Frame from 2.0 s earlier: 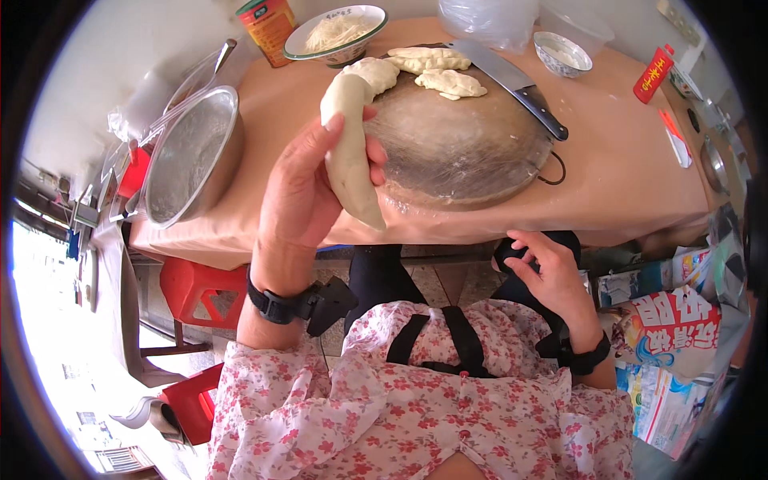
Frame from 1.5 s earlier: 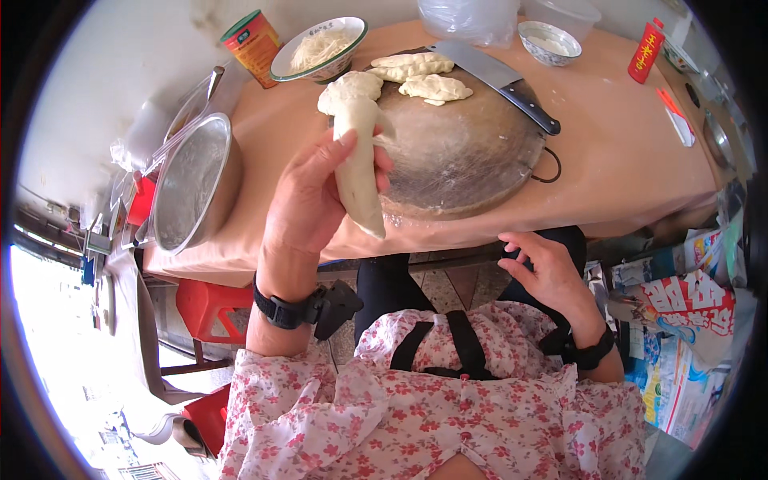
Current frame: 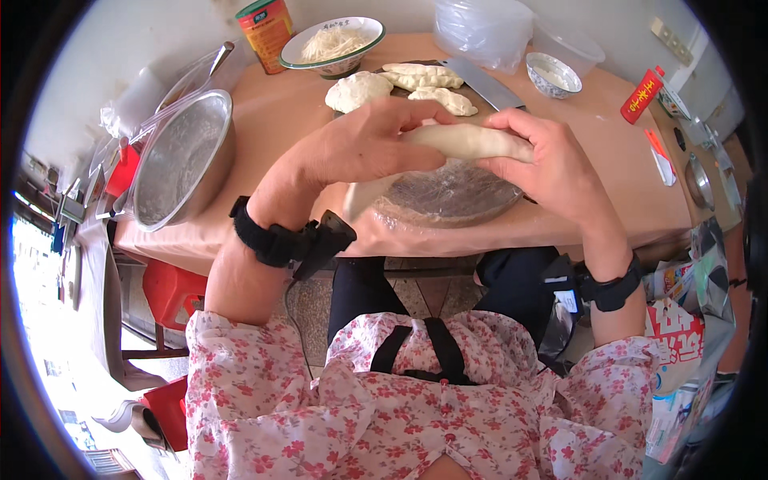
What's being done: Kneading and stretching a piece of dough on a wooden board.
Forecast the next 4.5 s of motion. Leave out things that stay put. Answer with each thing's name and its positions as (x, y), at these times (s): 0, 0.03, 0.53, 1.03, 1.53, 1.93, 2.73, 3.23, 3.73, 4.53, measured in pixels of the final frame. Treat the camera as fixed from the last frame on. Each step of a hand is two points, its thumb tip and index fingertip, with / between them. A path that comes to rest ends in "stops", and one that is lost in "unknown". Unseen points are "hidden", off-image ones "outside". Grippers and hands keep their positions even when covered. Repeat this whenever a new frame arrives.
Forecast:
pale dough log: (442, 140) (438, 145) (439, 155) (433, 150) (430, 136) (421, 172) (420, 168) (432, 152) (433, 181) (429, 173)
left hand: (430, 164)/(449, 131) (428, 167)/(446, 134) (383, 179)/(391, 151) (360, 160)/(370, 135) (336, 127)/(342, 117) (331, 173)/(332, 142) (319, 149)/(327, 153) (307, 135)/(320, 139) (322, 123)/(326, 139) (311, 104)/(319, 115)
right hand: (482, 159)/(483, 131) (483, 160)/(484, 133) (496, 168)/(501, 153) (513, 161)/(518, 148) (532, 144)/(533, 134) (521, 165)/(521, 147) (532, 157)/(527, 150) (565, 155)/(561, 145) (553, 149)/(550, 152) (554, 121)/(550, 122)

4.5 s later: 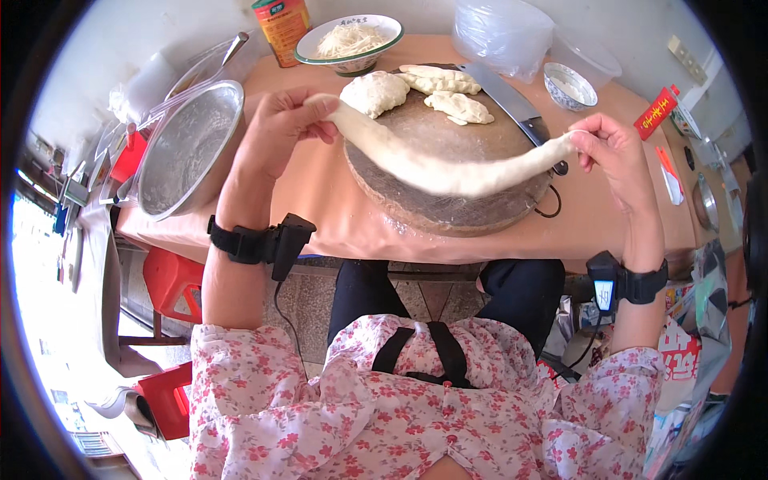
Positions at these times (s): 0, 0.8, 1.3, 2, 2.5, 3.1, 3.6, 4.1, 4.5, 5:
pale dough log: (446, 179) (442, 160) (443, 150) (442, 171) (446, 74) (442, 86) (431, 197) (432, 213) (434, 27) (442, 66)
left hand: (330, 100)/(338, 112) (368, 174)/(372, 150) (343, 102)/(347, 122) (336, 102)/(340, 117) (306, 56)/(309, 68) (318, 100)/(314, 107) (315, 146)/(323, 141) (343, 214)/(342, 202) (274, 88)/(287, 87) (305, 95)/(312, 95)
right hand: (573, 135)/(569, 136) (515, 188)/(520, 172) (554, 142)/(555, 162) (553, 151)/(554, 165) (592, 112)/(584, 120) (562, 135)/(563, 139) (553, 169)/(554, 173) (520, 207)/(523, 203) (605, 125)/(598, 131) (582, 129)/(579, 130)

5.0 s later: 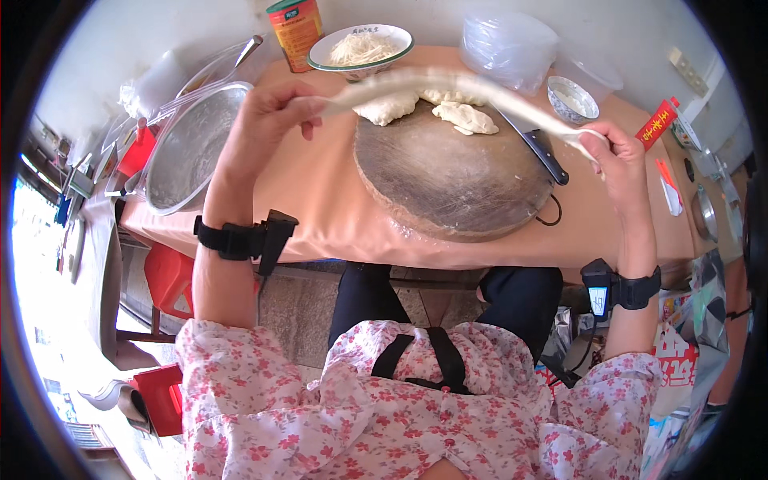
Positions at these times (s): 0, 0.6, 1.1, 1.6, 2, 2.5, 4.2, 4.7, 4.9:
pale dough log: (446, 82) (435, 179) (437, 176) (451, 23) (447, 150) (445, 77) (448, 169) (450, 131) (447, 103)
left hand: (317, 105)/(323, 105) (339, 171)/(338, 170) (362, 179)/(360, 182) (298, 77)/(315, 74) (318, 113)/(328, 112) (330, 108)/(336, 109) (329, 110)/(324, 124) (330, 117)/(326, 129) (319, 123)/(315, 137)
right hand: (578, 142)/(575, 143) (533, 191)/(533, 190) (513, 204)/(518, 198) (600, 129)/(590, 131) (572, 138)/(565, 143) (563, 136)/(555, 140) (571, 147)/(568, 157) (574, 148)/(573, 159) (579, 151)/(576, 162)

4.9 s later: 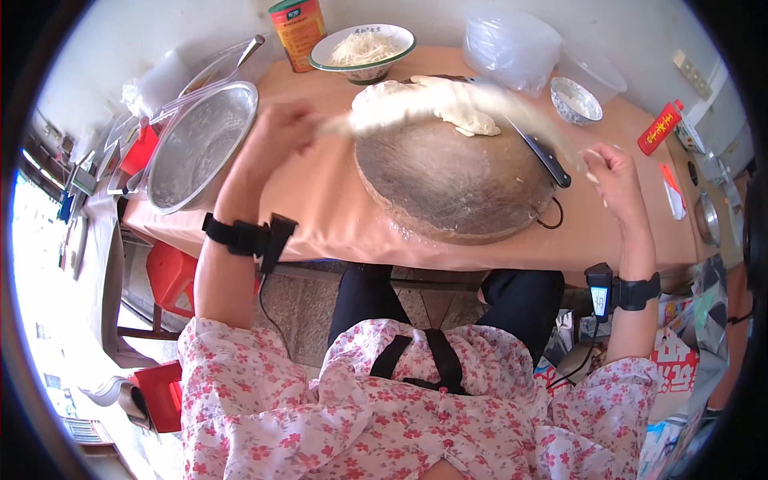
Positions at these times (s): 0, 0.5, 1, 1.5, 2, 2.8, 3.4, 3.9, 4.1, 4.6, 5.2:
pale dough log: (451, 101) (466, 175) (484, 207) (495, 210) (492, 208) (463, 193) (451, 169) (452, 127) (452, 167) (441, 218) (466, 178)
small dough scrap: hidden (276, 124) (340, 143) (411, 168) (406, 170) (406, 170) (406, 170) (406, 170) (406, 170) hidden hidden
left hand: (322, 120)/(318, 134) (279, 115)/(277, 126) (385, 146)/(379, 138) (417, 164)/(419, 147) (426, 204)/(430, 182) (340, 100)/(352, 109) (330, 113)/(342, 113) (315, 87)/(333, 91) (319, 96)/(337, 101) (333, 100)/(346, 102) (457, 186)/(465, 163)
right hand: (583, 152)/(581, 163) (592, 165)/(588, 173) (577, 165)/(576, 176) (585, 175)/(582, 183) (589, 205)/(591, 201) (600, 163)/(598, 165) (598, 163)/(595, 167) (602, 144)/(599, 151) (595, 158)/(592, 164) (574, 160)/(571, 165) (484, 162)/(486, 142)

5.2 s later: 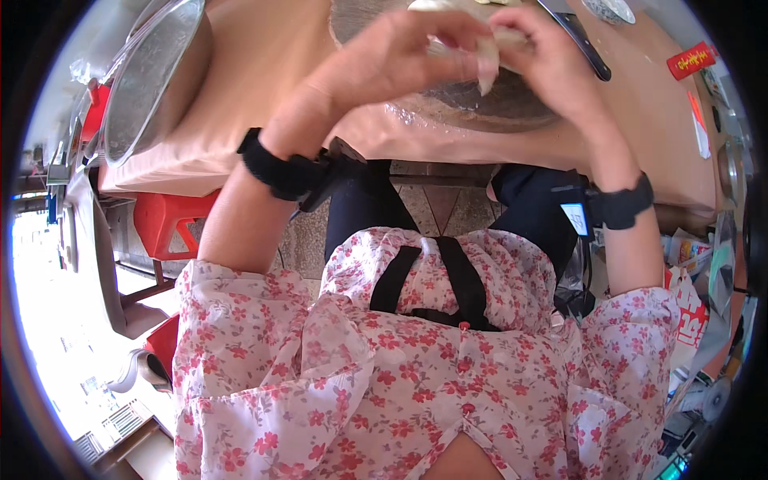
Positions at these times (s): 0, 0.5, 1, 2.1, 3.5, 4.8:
pale dough log: (482, 50) (479, 62) (478, 67) (478, 66) (455, 54) (452, 32)
left hand: (473, 56)/(481, 29) (456, 64)/(467, 28) (463, 74)/(462, 27) (469, 81)/(473, 40) (447, 74)/(444, 19) (448, 31)/(434, 7)
right hand: (505, 33)/(506, 11) (498, 61)/(493, 34) (482, 92)/(491, 37) (486, 86)/(486, 43) (468, 75)/(460, 31) (471, 54)/(465, 16)

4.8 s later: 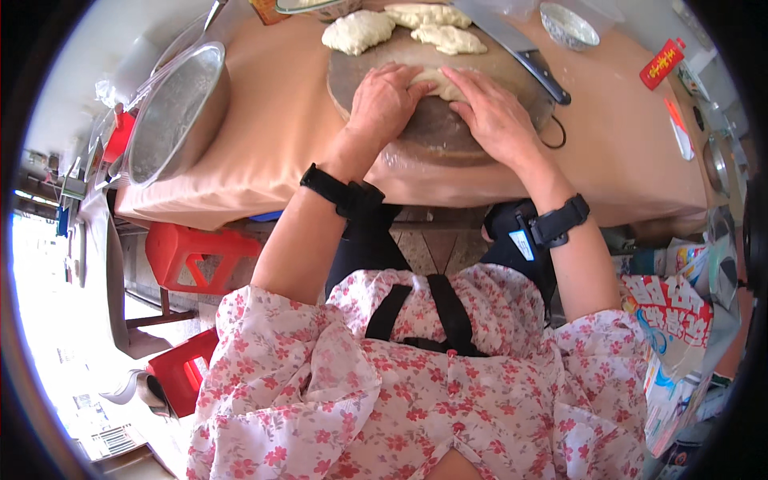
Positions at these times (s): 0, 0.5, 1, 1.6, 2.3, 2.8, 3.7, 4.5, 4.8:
pale dough log: (437, 84) (441, 74) (442, 92) (449, 103) (444, 118) (460, 119) (451, 121) (460, 96) hidden
left hand: (433, 84)/(421, 62) (437, 64)/(425, 50) (428, 105)/(435, 72) (435, 118)/(422, 72) (432, 141)/(436, 97) (442, 123)/(440, 92) (459, 98)/(441, 78) (444, 117)/(450, 86) (446, 116)/(444, 100)
right hand: (454, 103)/(446, 69) (458, 83)/(457, 58) (461, 111)/(457, 73) (474, 97)/(469, 63) (460, 130)/(454, 96) (458, 103)/(457, 78) (451, 94)/(450, 70) (466, 106)/(468, 85) (458, 111)/(457, 101)

